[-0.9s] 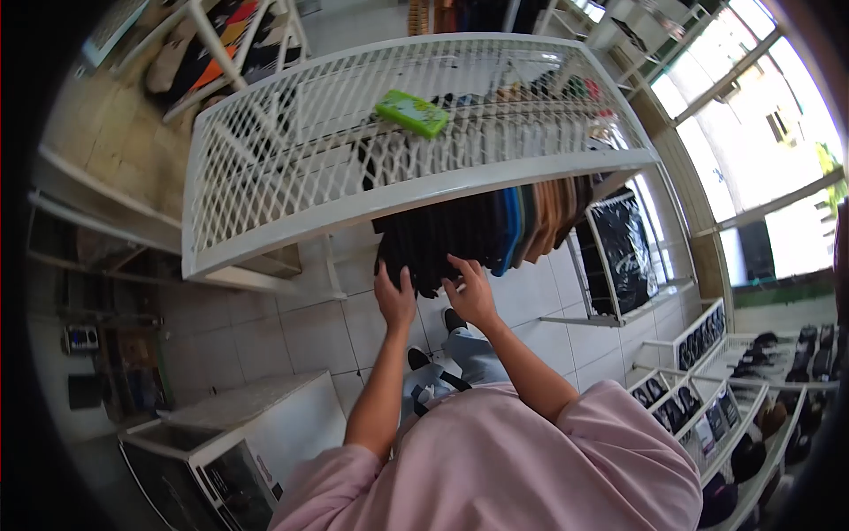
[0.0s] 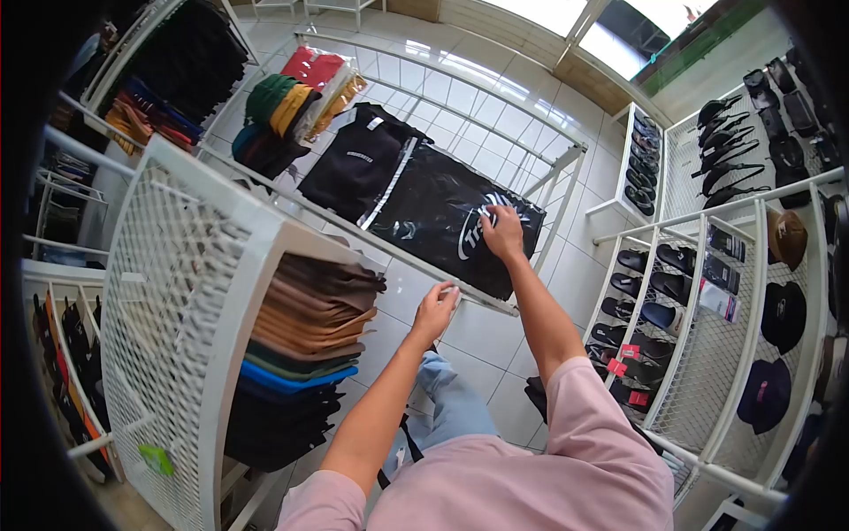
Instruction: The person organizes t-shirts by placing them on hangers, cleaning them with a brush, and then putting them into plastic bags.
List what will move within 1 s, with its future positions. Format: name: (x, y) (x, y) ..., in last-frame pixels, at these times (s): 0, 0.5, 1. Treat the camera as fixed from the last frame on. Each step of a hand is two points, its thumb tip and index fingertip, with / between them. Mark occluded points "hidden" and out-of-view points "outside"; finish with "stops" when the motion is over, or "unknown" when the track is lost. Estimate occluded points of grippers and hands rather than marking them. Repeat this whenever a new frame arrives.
left hand: (457, 289)/(452, 285) (458, 263)/(446, 260) (448, 268)/(443, 270)
right hand: (482, 216)/(489, 208) (488, 185)/(492, 181) (485, 199)/(489, 196)

